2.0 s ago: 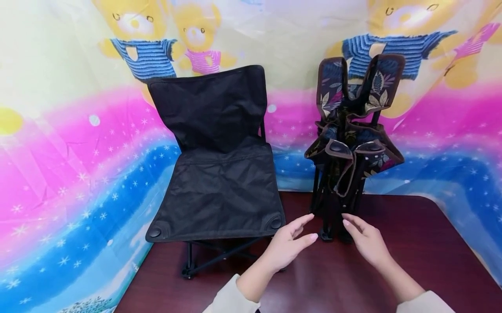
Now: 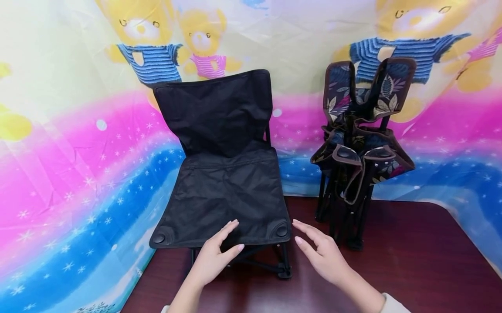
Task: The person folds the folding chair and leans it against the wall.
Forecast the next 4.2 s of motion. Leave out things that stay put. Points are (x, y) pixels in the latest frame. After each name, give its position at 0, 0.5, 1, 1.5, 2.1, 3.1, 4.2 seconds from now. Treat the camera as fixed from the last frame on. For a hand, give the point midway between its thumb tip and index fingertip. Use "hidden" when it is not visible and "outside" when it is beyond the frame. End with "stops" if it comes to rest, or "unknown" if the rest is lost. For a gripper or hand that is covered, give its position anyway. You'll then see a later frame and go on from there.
left hand: (243, 233) (227, 237) (209, 238) (193, 238) (179, 240) (171, 242) (164, 239)
right hand: (297, 231) (291, 233) (288, 235) (285, 235) (281, 239) (284, 238) (286, 235)

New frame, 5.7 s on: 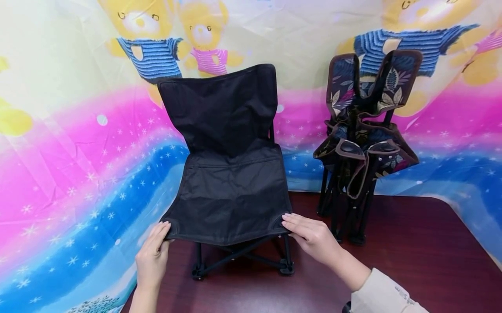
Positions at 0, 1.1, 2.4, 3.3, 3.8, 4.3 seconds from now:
left hand: (172, 229) (175, 227) (180, 220) (188, 212) (191, 209) (194, 208)
right hand: (288, 228) (286, 226) (281, 222) (278, 216) (277, 213) unknown

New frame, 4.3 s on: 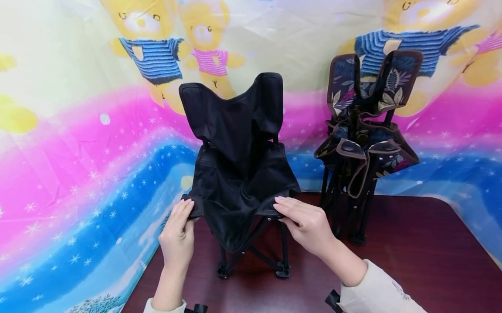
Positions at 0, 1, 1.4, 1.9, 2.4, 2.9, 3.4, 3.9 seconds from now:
black folding chair: (238, 168) (241, 168) (242, 169) (243, 171) (243, 172) stops
left hand: (196, 208) (202, 204) (205, 204) (208, 203) (209, 203) (213, 202) (217, 202) (222, 201)

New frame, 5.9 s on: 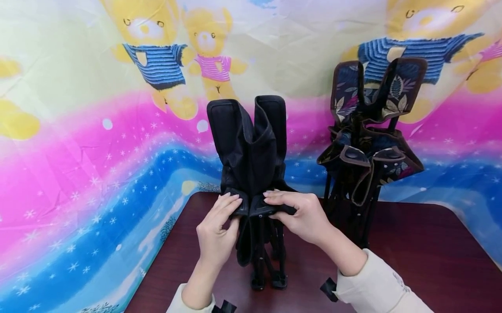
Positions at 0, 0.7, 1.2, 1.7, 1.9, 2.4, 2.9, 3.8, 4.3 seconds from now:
left hand: (242, 205) (244, 205) (243, 206) (237, 209) (236, 209) (222, 218) (222, 228) (235, 247) (240, 256)
right hand: (269, 208) (269, 208) (269, 209) (275, 212) (280, 212) (288, 215) (294, 225) (296, 247) (294, 254)

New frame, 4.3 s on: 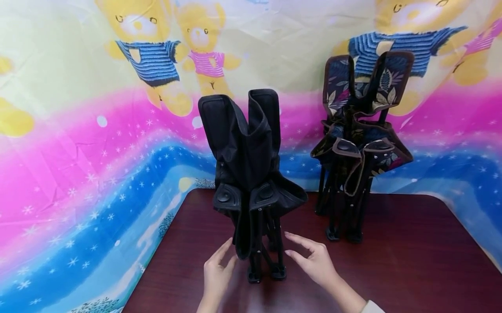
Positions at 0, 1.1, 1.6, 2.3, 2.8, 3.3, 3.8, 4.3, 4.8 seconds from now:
black folding chair: (248, 175) (248, 175) (248, 175) (249, 175) (249, 175) (250, 173) (251, 170) (251, 166) (252, 163)
left hand: (237, 248) (248, 257) (253, 256) (254, 255) (253, 249) (254, 248) (253, 247) (254, 241) (256, 235)
right hand: (288, 245) (286, 253) (287, 251) (283, 247) (281, 246) (282, 245) (282, 240) (282, 237) (283, 233)

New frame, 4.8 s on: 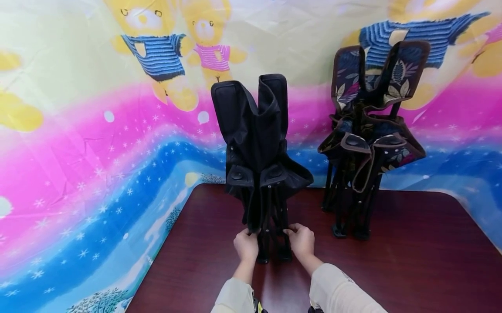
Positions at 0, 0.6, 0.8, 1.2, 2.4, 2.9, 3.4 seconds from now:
black folding chair: (258, 159) (258, 156) (258, 154) (260, 151) (264, 143) stops
left hand: (261, 231) (263, 224) (263, 221) (263, 218) (263, 206) stops
right hand: (289, 229) (289, 223) (289, 221) (290, 217) (292, 208) (291, 205) (290, 204)

